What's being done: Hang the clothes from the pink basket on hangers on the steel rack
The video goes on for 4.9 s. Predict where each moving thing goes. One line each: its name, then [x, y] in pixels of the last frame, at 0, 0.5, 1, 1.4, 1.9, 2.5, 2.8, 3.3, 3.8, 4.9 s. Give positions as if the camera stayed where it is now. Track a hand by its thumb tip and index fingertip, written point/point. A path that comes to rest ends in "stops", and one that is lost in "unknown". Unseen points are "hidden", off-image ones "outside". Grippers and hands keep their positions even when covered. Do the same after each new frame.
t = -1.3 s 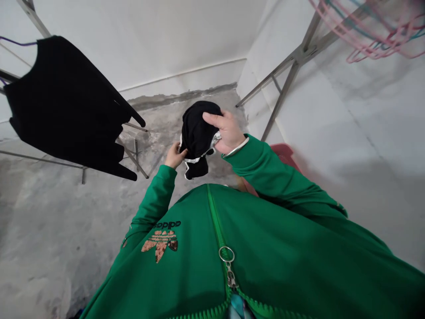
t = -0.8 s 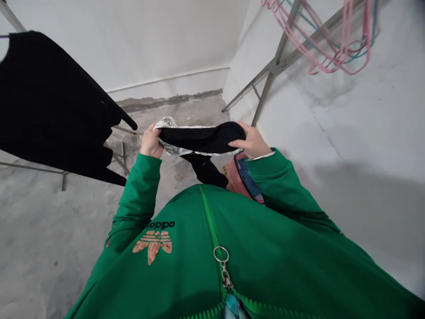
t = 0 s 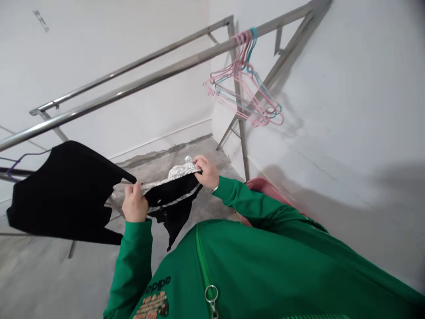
black top with white lace collar: [173, 197] [187, 206] [182, 208] [172, 210] [158, 200] [176, 209] [182, 206] [183, 201] [177, 206] [192, 201]
pink plastic hanger: hidden hidden [238, 92] [237, 89] [207, 186] [187, 196] [187, 188] [179, 184] [178, 189] [173, 195]
left hand: [143, 196]/[145, 184] [168, 191]/[165, 199] [166, 190]/[165, 197] [152, 194]/[152, 193] [133, 185]/[133, 181] [163, 192]/[166, 189] [165, 193]/[168, 189] [165, 187]/[165, 185] [160, 193]/[161, 190] [164, 197]/[165, 197]
right hand: [199, 171]/[202, 170] [216, 128]/[219, 120] [249, 98]/[249, 93] [246, 102]/[247, 102] [210, 181]/[206, 181] [182, 191]/[180, 195] [186, 182]/[187, 185] [199, 200]/[199, 200] [192, 199]/[192, 197] [215, 182]/[209, 169]

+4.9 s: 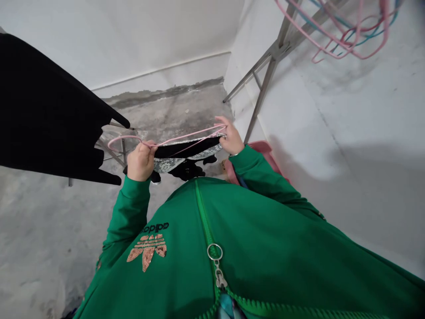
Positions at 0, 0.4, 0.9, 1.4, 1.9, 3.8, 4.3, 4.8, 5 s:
black top with white lace collar: [187, 155] [181, 153] [180, 153] [182, 153] [174, 153] [175, 137] [172, 143] [179, 144] [177, 146]
pink plastic hanger: [166, 146] [165, 141] [165, 144] [164, 143] [157, 141] [147, 115] [156, 123] [163, 121] [170, 125]
left hand: [154, 147]/[155, 147] [151, 143]/[154, 145] [147, 143]/[145, 149] [153, 140]/[149, 147] [144, 137]/[142, 145] [119, 126]/[119, 125] [124, 128]/[125, 128] [134, 124]/[135, 125] [139, 124]/[138, 123]
right hand: [217, 137]/[214, 119] [219, 127]/[215, 123] [220, 132]/[213, 126] [218, 134]/[211, 132] [207, 136]/[201, 128] [229, 110]/[225, 112] [220, 115]/[213, 116] [193, 116]/[191, 111] [183, 114]/[186, 117]

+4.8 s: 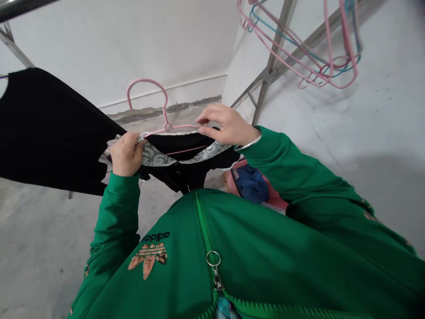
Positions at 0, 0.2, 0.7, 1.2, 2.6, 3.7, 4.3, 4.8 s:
black top with white lace collar: [183, 158] [181, 159] [170, 157] [169, 153] [179, 157] [177, 161] [184, 177] [145, 164]
pink plastic hanger: [169, 137] [175, 141] [168, 137] [167, 134] [171, 136] [163, 138] [166, 145] [102, 121]
left hand: [143, 140]/[144, 140] [147, 140]/[146, 139] [198, 144]/[198, 135] [198, 139]/[199, 141] [144, 138]/[146, 142] [132, 134]/[135, 137] [136, 139]/[131, 133] [121, 183]/[122, 178]
right hand: [196, 134]/[194, 129] [187, 131]/[189, 133] [180, 130]/[185, 132] [176, 127]/[184, 129] [205, 126]/[216, 110] [214, 131]/[206, 115] [215, 148]/[209, 149] [136, 125]/[142, 123]

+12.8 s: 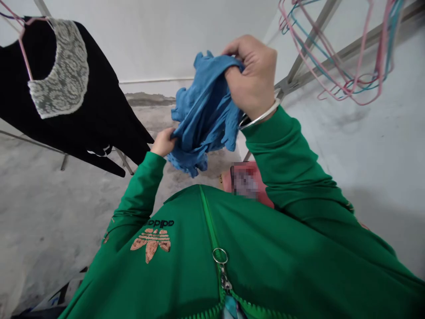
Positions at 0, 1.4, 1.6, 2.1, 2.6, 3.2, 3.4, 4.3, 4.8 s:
blue ruffled top: [205, 111] [190, 167] [183, 165] [184, 166] [176, 154] [195, 156] [199, 153] [187, 150] [169, 162]
pink plastic hanger: hidden hidden [342, 13] [340, 28] [229, 160] [209, 150] [210, 138] [235, 116] [207, 123]
left hand: [174, 138]/[177, 133] [173, 143]/[170, 147] [176, 142]/[170, 149] [169, 142]/[160, 149] [153, 122]/[150, 129] [189, 142]/[191, 140] [195, 134]/[191, 137] [196, 127]/[177, 139] [168, 139]/[152, 154]
right hand: [228, 65]/[217, 63] [316, 35]/[331, 21] [340, 40]/[359, 25] [331, 48]/[320, 59] [237, 154]/[229, 152] [207, 139]/[206, 143] [212, 128]/[211, 130] [193, 150]/[194, 138] [177, 165]/[183, 142]

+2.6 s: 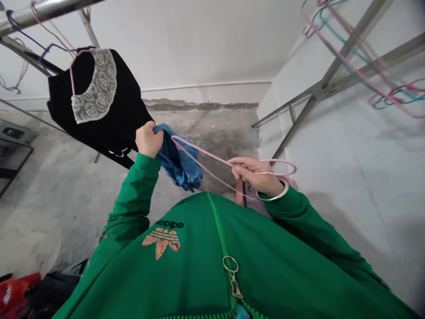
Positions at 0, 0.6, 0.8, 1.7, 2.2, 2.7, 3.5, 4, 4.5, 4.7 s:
blue ruffled top: [178, 159] [196, 163] [199, 161] [188, 157] [171, 166] [174, 166] [188, 154] [186, 155] [194, 159] [196, 158]
pink plastic hanger: [226, 171] [209, 159] [209, 147] [227, 129] [199, 135] [173, 144] [184, 137] [183, 134] [183, 132] [188, 133]
left hand: [159, 129]/[156, 136] [191, 149]/[194, 147] [195, 142]/[192, 145] [187, 138]/[168, 148] [162, 147]/[146, 160] [147, 152]/[132, 160] [162, 141]/[154, 150] [160, 138]/[148, 147] [155, 132]/[149, 138] [146, 134]/[144, 140]
right hand: [234, 166]/[227, 163] [206, 147]/[206, 152] [210, 138]/[211, 140] [199, 156]/[201, 145] [183, 169]/[192, 148] [215, 146]/[213, 138] [239, 138]/[235, 132] [238, 134]/[235, 124] [227, 133]/[228, 136] [233, 130]/[234, 131]

